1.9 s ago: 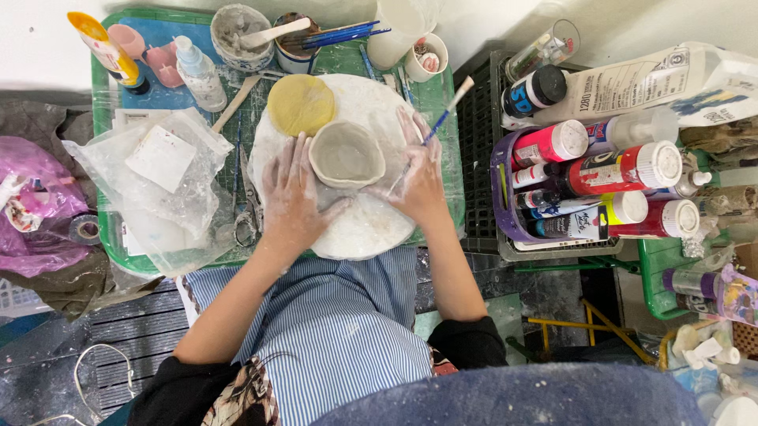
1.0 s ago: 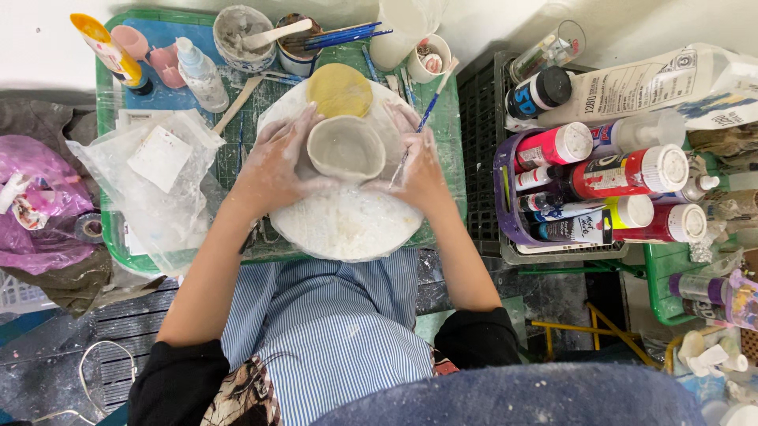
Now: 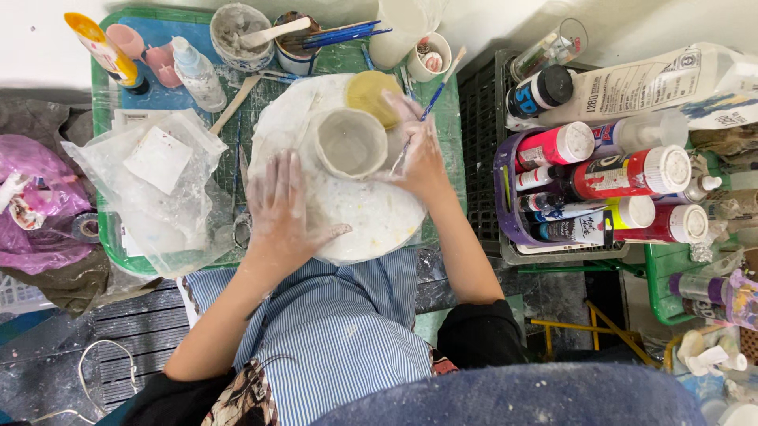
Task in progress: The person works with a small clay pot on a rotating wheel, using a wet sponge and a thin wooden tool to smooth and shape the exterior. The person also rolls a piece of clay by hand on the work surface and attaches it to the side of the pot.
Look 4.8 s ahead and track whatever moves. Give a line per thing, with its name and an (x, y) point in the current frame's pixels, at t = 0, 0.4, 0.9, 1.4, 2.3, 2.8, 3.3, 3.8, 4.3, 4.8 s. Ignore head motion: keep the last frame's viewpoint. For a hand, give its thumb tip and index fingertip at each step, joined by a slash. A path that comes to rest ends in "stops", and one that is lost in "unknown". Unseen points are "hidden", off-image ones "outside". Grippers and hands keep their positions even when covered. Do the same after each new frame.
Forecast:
small grey clay pot: (352, 142) (364, 143) (359, 142) (358, 141) (373, 149) (373, 150) (353, 161) stops
thin blue paintbrush: (428, 111) (432, 113) (439, 118) (439, 114) (456, 118) (439, 128) (492, 142) (476, 210) (421, 214) (426, 209)
left hand: (343, 231)/(291, 157) (326, 204)/(297, 141) (372, 212)/(313, 128) (360, 197)/(310, 120) (337, 192)/(316, 108) (357, 197)/(317, 126) (347, 203)/(297, 135) (319, 233)/(302, 189) (304, 193)/(293, 158) (303, 191)/(289, 153)
right hand: (360, 176)/(402, 134) (367, 178)/(405, 137) (369, 168)/(413, 140) (370, 169)/(414, 140) (391, 192)/(433, 147) (384, 188)/(423, 150) (490, 218)/(477, 175) (489, 217)/(483, 207) (424, 213)/(420, 212) (427, 207)/(422, 205)

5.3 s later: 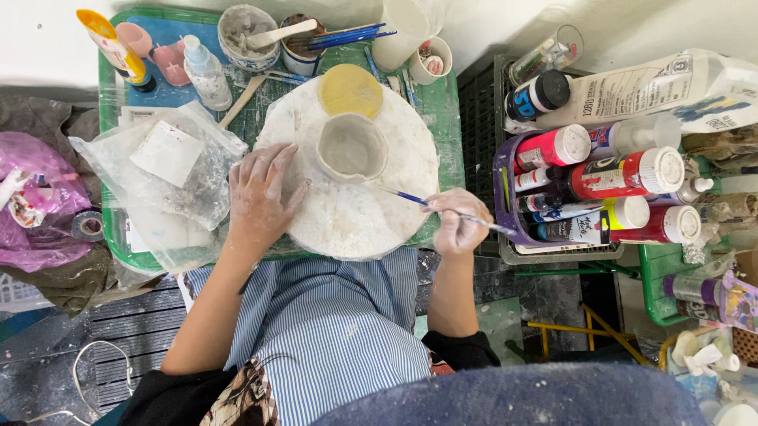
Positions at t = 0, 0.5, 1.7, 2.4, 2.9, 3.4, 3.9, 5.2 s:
thin blue paintbrush: (438, 207) (434, 201) (434, 184) (398, 153) (394, 149) (387, 153) (405, 144) (419, 144)
left hand: (305, 188)/(292, 148) (341, 191)/(337, 178) (339, 201)/(341, 173) (339, 192)/(340, 179) (340, 192)/(342, 181) (341, 194)/(340, 178) (340, 197)/(344, 163) (340, 199)/(303, 127)
right hand: (441, 207)/(430, 201) (443, 195)/(430, 196) (449, 180)/(435, 182) (371, 182)/(387, 182) (362, 183)/(379, 181) (361, 189)/(380, 188) (368, 184)/(393, 178) (408, 200)/(392, 157)

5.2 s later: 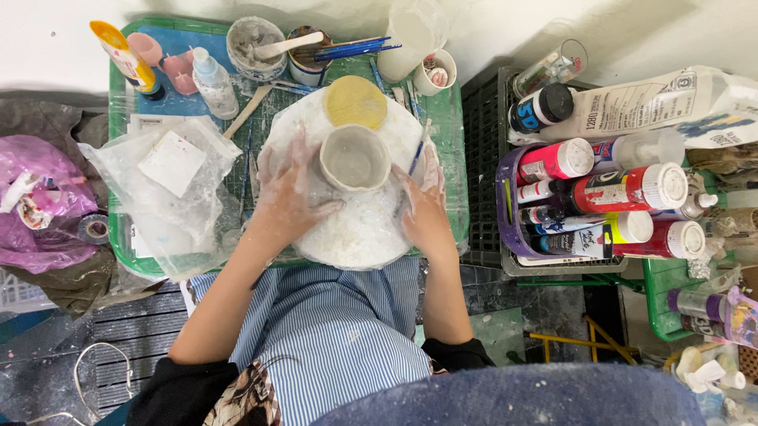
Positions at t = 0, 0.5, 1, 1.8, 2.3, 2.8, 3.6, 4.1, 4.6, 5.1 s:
left hand: (340, 207)/(304, 137) (354, 198)/(297, 131) (337, 198)/(320, 151) (319, 175)/(323, 139) (347, 189)/(328, 133) (345, 193)/(329, 114) (334, 194)/(307, 93) (306, 134)/(331, 105) (321, 137)/(320, 98) (355, 195)/(324, 112)
right hand: (407, 209)/(392, 166) (365, 197)/(382, 160) (362, 205)/(374, 171) (367, 190)/(388, 152) (357, 198)/(380, 150) (360, 203)/(375, 139) (460, 157)/(433, 110) (420, 140)/(385, 124) (419, 144)/(392, 122) (342, 202)/(397, 125)

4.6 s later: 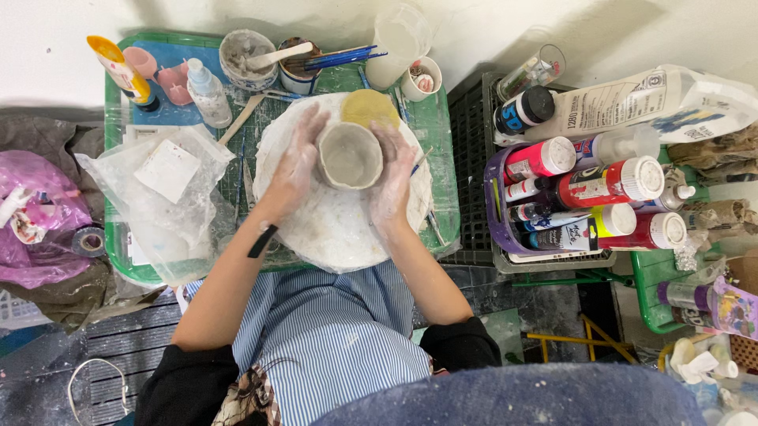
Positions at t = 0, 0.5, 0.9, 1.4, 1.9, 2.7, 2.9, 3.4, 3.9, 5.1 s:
small grey clay pot: (349, 156) (350, 158) (349, 158) (344, 174) stops
thin blue paintbrush: (415, 169) (415, 169) (415, 169) (415, 169) (415, 169) (415, 169) (415, 169) (415, 169) (415, 169) (382, 139)
rough grey clay lump: hidden hidden hidden hidden hidden (179, 240) (264, 247) (429, 236) (419, 200) (427, 191)
left hand: (315, 142)/(313, 105) (349, 199)/(318, 118) (336, 202)/(312, 124) (315, 219)/(289, 159) (248, 241)/(227, 215) (203, 246)/(168, 223) (279, 256)/(254, 230) (385, 270)/(383, 229) (295, 151)/(281, 109) (347, 126)/(346, 118)
right hand: (411, 148)/(385, 127) (337, 206)/(389, 130) (347, 206)/(402, 136) (428, 168)/(457, 139) (416, 193)/(423, 180) (381, 223)/(385, 210) (324, 263)/(321, 223) (464, 218)/(437, 221) (449, 201)/(432, 186) (418, 190)/(451, 165)

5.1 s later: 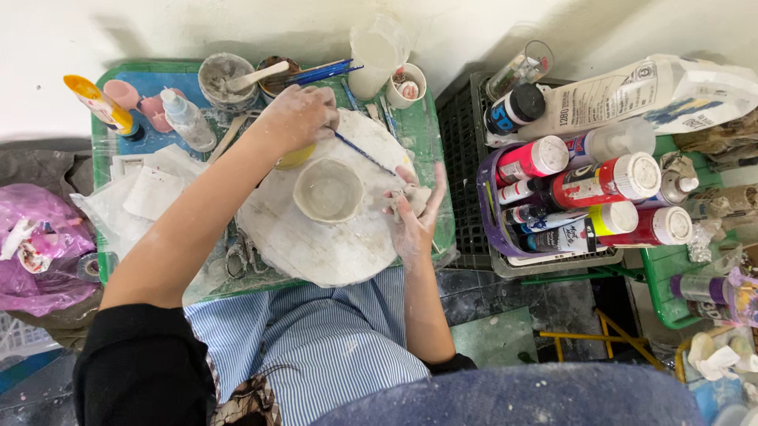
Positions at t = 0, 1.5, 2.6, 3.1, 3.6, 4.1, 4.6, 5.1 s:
thin blue paintbrush: (361, 153) (404, 41) stops
rough grey clay lump: (411, 200) (411, 219) (333, 274) (337, 287) (263, 253) (270, 252) (318, 270) (271, 266)
small grey clay piece: hidden hidden hidden hidden (397, 239) (392, 255) (345, 264) (376, 263)
left hand: (330, 140)/(328, 132) (342, 30)/(342, 5) (339, 289)/(330, 259) (348, 295)/(340, 271) (271, 255)/(263, 237) (283, 259)/(268, 234) (334, 286)/(313, 265) (261, 252)/(278, 250)
right hand: (401, 199)/(433, 173) (453, 192)/(425, 217) (343, 269)/(348, 254) (362, 257)/(360, 259) (399, 242)/(406, 232) (389, 251)/(389, 244) (333, 268)/(332, 254) (382, 248)/(375, 242)

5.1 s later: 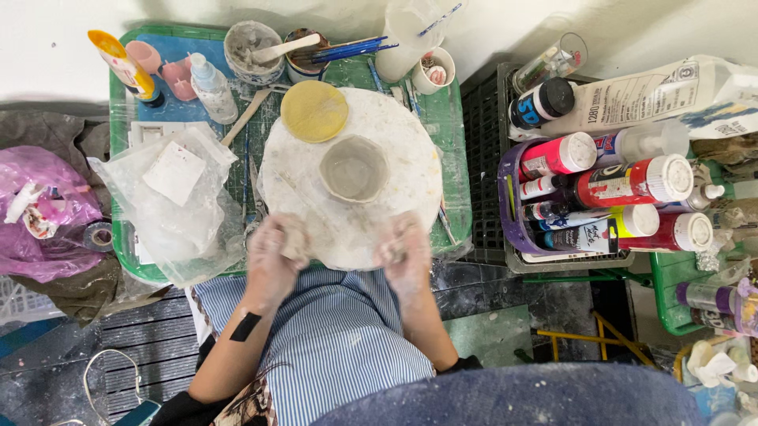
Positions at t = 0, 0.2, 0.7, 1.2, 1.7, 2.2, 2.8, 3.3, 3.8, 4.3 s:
rough grey clay lump: (293, 240) (274, 206) (288, 185) stops
small grey clay piece: (394, 245) (422, 230) (431, 231) (430, 214) (430, 223) (425, 215) (422, 226) (431, 232) (414, 237) (383, 242)
left hand: (282, 226)/(299, 225) (275, 216)/(266, 198) (298, 206)/(282, 165) (286, 216)/(271, 185) (311, 235)/(296, 208) (312, 235)/(299, 211) (321, 232)/(311, 207) (324, 236)/(323, 222) (346, 253)/(346, 237) (369, 258)/(368, 225)
right hand: (401, 231)/(394, 224) (441, 215)/(433, 206) (466, 201)/(443, 226) (457, 208)/(433, 186) (447, 203)/(435, 206) (429, 212)/(432, 191) (444, 201)/(429, 209) (447, 211)/(440, 225) (444, 219)/(422, 243) (409, 208)/(388, 196)

